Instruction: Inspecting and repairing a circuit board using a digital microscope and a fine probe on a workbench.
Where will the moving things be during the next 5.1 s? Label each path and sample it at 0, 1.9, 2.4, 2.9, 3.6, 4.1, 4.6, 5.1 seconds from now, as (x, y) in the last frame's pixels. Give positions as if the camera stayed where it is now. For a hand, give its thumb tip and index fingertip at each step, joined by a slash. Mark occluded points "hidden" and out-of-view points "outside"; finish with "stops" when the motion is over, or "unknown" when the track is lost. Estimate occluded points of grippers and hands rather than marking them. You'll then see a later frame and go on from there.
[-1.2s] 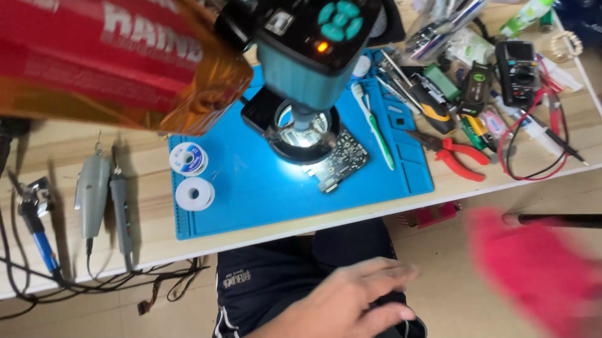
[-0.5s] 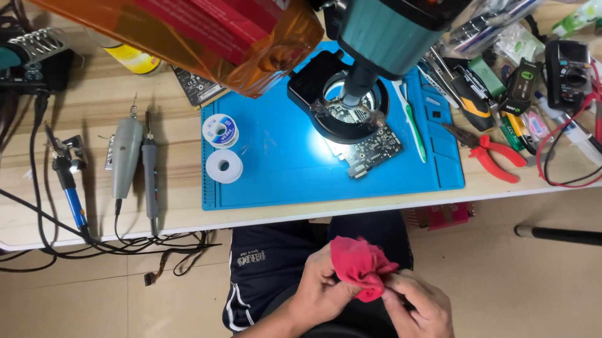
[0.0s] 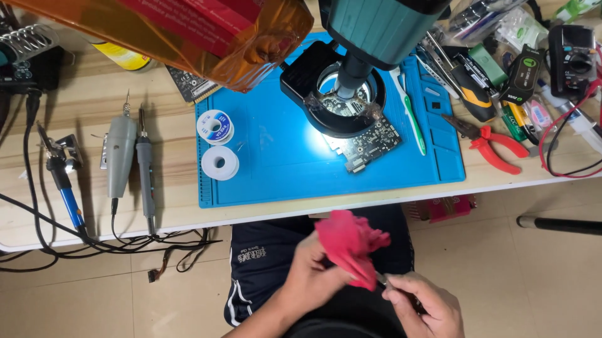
red cloth: (350, 244) hidden outside stops
silver pen-shaped probe tool: (384, 282) hidden (407, 153) (402, 146) (406, 147) (409, 147) (406, 147) (410, 163)
left hand: (356, 265)/(364, 247) (321, 141)/(309, 146) (324, 145)/(305, 149) (307, 129)/(309, 111) (302, 131)/(305, 106) (301, 130)/(305, 117) (305, 131)/(307, 124) (310, 138)/(310, 133)
right hand: (393, 291)/(389, 282) (559, 151)/(530, 159) (401, 149)/(397, 134) (381, 165)/(393, 140) (383, 162)/(399, 136) (382, 164)/(400, 134) (386, 165)/(400, 134) (407, 160)/(406, 144)

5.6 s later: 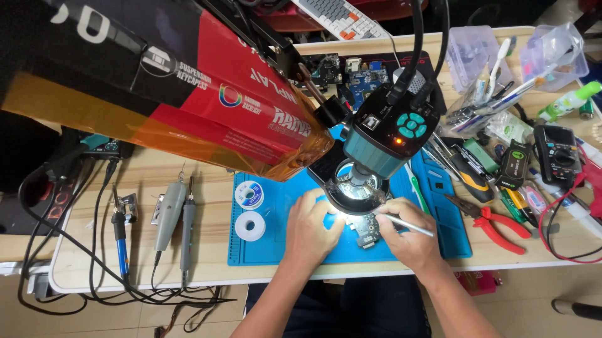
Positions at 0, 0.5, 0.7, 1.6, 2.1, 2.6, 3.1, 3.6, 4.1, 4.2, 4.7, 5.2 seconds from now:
silver pen-shaped probe tool: (403, 223) (398, 223) (402, 224) (402, 225) (400, 230) (397, 226) (386, 217) stops
left hand: (339, 216)/(331, 216) (339, 216)/(336, 217) (339, 216)/(336, 218) (343, 215)/(330, 217) (345, 218)/(330, 216) (339, 217)/(328, 219) (338, 216)/(328, 218) (342, 211)/(333, 194) (341, 210)/(334, 206) stops
right hand: (380, 212)/(378, 210) (375, 213)/(376, 215) (373, 216)/(375, 216) (375, 218)/(374, 218) (372, 216)/(372, 213) (370, 215)/(375, 215) (367, 206)/(370, 212) stops

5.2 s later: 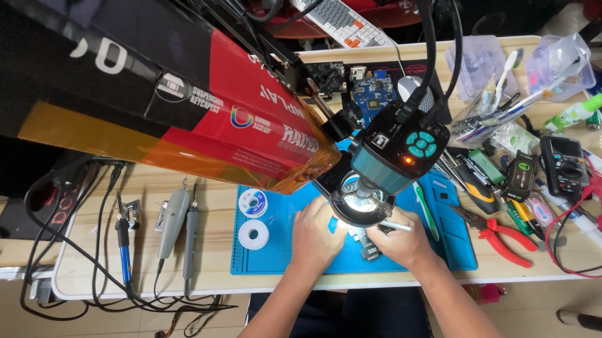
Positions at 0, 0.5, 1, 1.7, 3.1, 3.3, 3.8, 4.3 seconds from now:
silver pen-shaped probe tool: (389, 224) (399, 231) (405, 229) (395, 225) (385, 224) (385, 226) (385, 226) (394, 224)
black circuit board: (363, 232) (365, 232) (377, 229) stops
right hand: (371, 218)/(379, 228) (382, 218)/(384, 222) (376, 244)/(395, 209) (369, 260)/(396, 203) (368, 262)/(390, 207) (369, 262)/(390, 207) (371, 259)/(391, 206) (378, 246)/(394, 204)

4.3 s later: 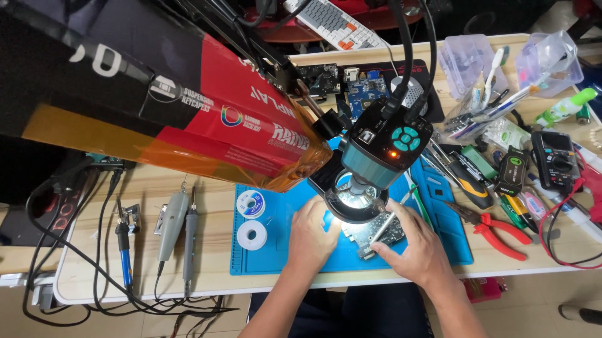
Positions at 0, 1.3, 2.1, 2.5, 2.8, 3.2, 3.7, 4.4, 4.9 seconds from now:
silver pen-shaped probe tool: (389, 222) (391, 221) (391, 221) (400, 234) (388, 220) stops
right hand: (374, 244)/(390, 201) (375, 242)/(391, 201) (382, 236)/(391, 203) (384, 229)/(383, 217) (367, 218)/(366, 218) (367, 215)/(373, 228) (368, 219)/(372, 226) (372, 217)/(376, 228) (372, 218)/(376, 229)

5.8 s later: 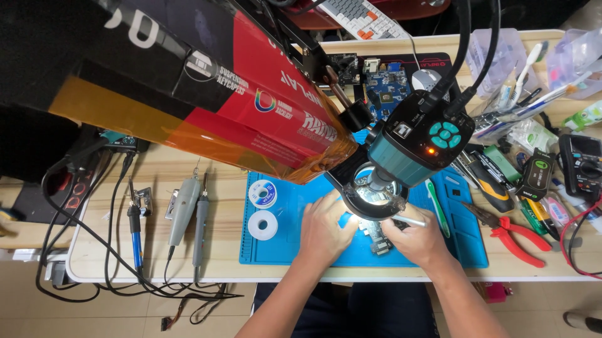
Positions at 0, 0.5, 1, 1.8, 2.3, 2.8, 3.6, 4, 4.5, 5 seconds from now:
right hand: (387, 215)/(391, 226) (387, 215)/(391, 227) (387, 216)/(391, 228) (388, 216)/(389, 226) (388, 217)/(390, 226) (389, 216)/(392, 227) (390, 214)/(391, 221) (387, 213)/(388, 216) stops

